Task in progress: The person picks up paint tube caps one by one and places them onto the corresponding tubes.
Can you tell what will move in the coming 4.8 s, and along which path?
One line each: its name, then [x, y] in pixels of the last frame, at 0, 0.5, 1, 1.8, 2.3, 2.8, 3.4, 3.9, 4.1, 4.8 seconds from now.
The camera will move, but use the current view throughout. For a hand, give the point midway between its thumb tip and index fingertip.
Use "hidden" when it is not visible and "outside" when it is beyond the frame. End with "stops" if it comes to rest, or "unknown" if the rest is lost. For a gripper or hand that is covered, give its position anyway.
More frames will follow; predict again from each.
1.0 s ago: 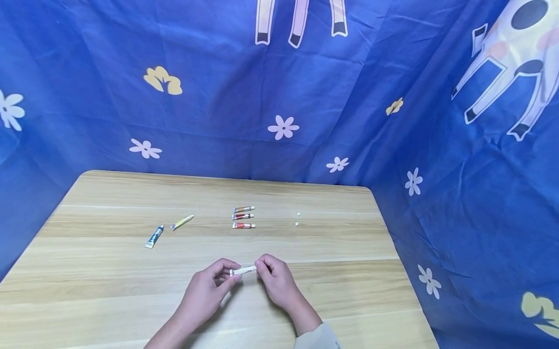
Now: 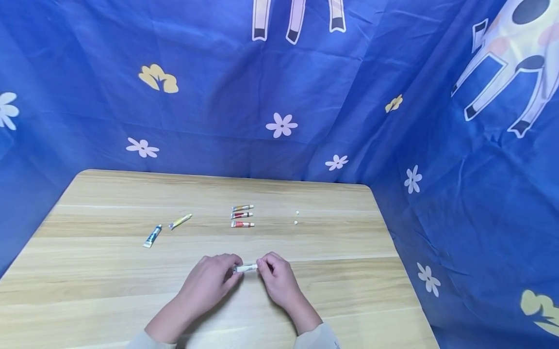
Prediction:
white paint tube: [245, 268] [248, 261] [245, 250] [243, 239] stops
small white cap: [256, 267] [258, 260] [254, 250] [252, 238] stops
left hand: [227, 272] [228, 264] [223, 253] [221, 242] [223, 240] [222, 238] [198, 246] [153, 242] [129, 237] [129, 238]
right hand: [241, 267] [245, 264] [252, 259] [286, 235] [287, 224] [288, 221] [286, 221] [282, 219] stops

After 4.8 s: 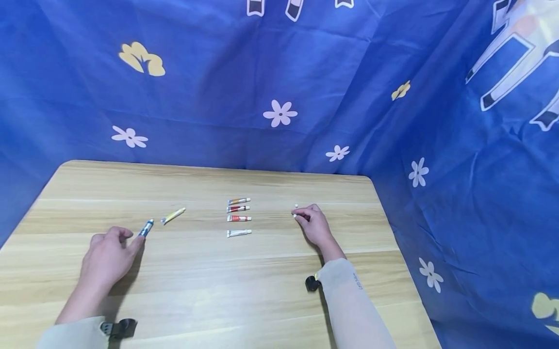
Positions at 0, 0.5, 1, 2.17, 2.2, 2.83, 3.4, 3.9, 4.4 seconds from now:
blue paint tube: [145, 230] [147, 233] [144, 234] [155, 237] [155, 237] [156, 240] [162, 242] [177, 244] [188, 248]
small white cap: [294, 215] [295, 215] [296, 214] [305, 210] [306, 210] [322, 206] [325, 211] [322, 218] [313, 220]
left hand: [117, 235] [118, 238] [112, 237] [125, 245] [126, 245] [128, 248] [134, 250] [149, 252] [159, 253]
right hand: [279, 215] [280, 215] [282, 214] [290, 210] [291, 210] [305, 208] [309, 212] [307, 219] [298, 222]

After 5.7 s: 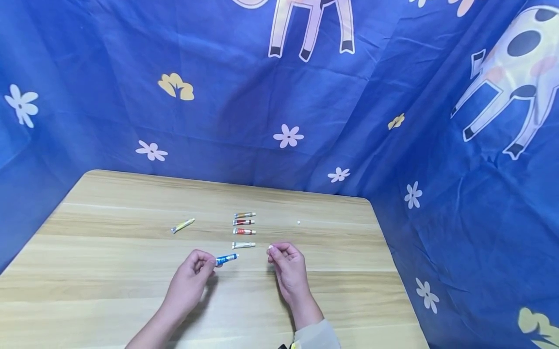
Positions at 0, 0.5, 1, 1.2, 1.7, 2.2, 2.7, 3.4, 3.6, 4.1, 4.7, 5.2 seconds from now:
blue paint tube: [225, 259] [231, 262] [234, 264] [236, 264] [238, 267] [238, 267] [234, 267] [234, 268] [234, 269] [241, 269] [242, 274] [236, 275]
small white cap: [270, 247] [249, 259] [246, 262] [248, 263] [250, 266] [251, 266] [247, 266] [247, 269] [247, 269] [252, 270] [254, 273] [249, 275]
left hand: [198, 263] [204, 265] [208, 267] [209, 268] [211, 270] [211, 270] [207, 268] [208, 269] [209, 270] [217, 271] [219, 275] [220, 280]
right hand: [256, 249] [233, 260] [231, 264] [232, 264] [235, 266] [238, 265] [232, 270] [233, 271] [233, 270] [237, 269] [238, 273] [234, 276]

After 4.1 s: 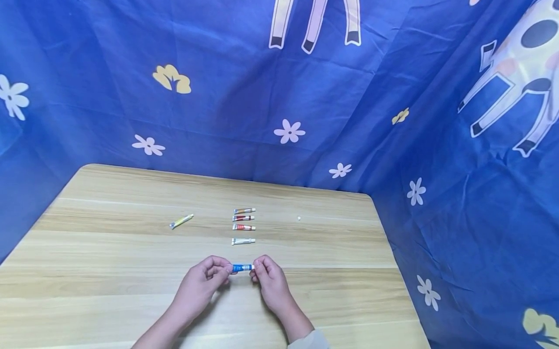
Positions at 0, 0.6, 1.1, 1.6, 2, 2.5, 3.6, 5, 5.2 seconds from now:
left hand: [216, 270] [219, 273] [219, 278] [221, 275] [223, 270] [223, 265] [222, 261] [188, 234] [173, 225]
right hand: [237, 267] [238, 271] [234, 274] [237, 271] [241, 267] [251, 258] [288, 222] [284, 218] [284, 218]

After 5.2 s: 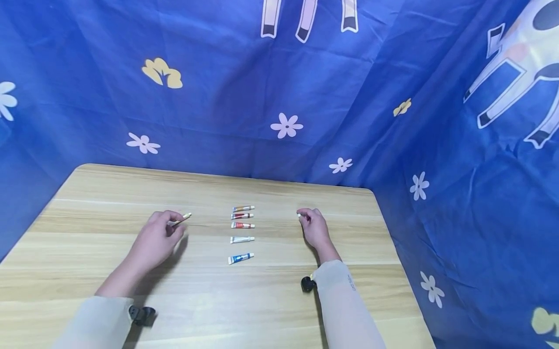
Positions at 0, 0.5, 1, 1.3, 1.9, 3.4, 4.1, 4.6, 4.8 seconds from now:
yellow paint tube: [181, 219] [181, 219] [181, 218] [181, 218] [181, 225] [197, 246] [214, 256] [229, 267] [234, 270]
small white cap: [299, 215] [300, 216] [302, 214] [303, 215] [306, 215] [315, 216] [301, 229] [264, 256] [257, 262]
left hand: [169, 225] [157, 218] [159, 221] [159, 223] [160, 229] [178, 251] [196, 262] [212, 272] [214, 277]
right hand: [284, 215] [284, 216] [287, 214] [288, 214] [291, 214] [301, 215] [284, 229] [249, 259] [241, 264]

